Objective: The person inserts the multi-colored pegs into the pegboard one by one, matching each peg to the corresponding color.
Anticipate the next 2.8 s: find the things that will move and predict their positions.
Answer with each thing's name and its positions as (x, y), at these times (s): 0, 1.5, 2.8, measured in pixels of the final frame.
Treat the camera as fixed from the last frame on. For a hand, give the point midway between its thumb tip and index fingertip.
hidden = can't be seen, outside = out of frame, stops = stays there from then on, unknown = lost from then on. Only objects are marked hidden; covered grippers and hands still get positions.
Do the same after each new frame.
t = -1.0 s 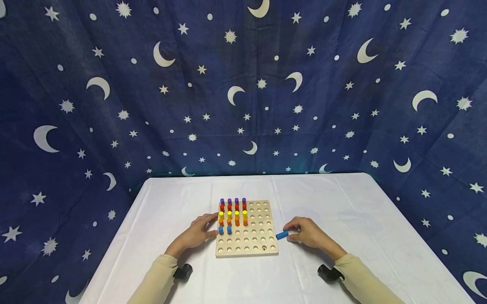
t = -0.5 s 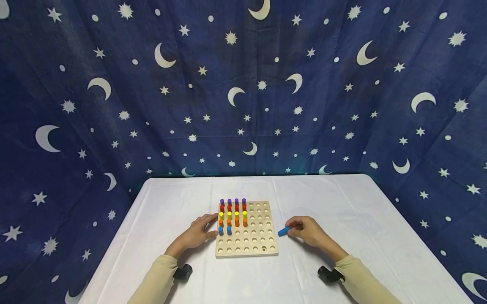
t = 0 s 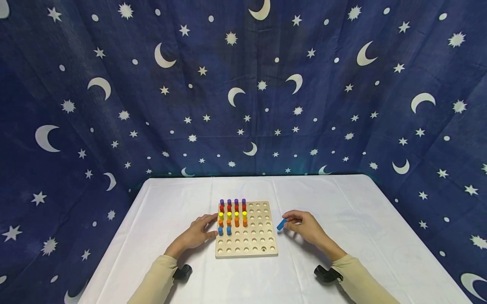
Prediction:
blue cylindrical peg: (282, 225) (251, 223) (237, 228)
right hand: (285, 223) (252, 223) (237, 229)

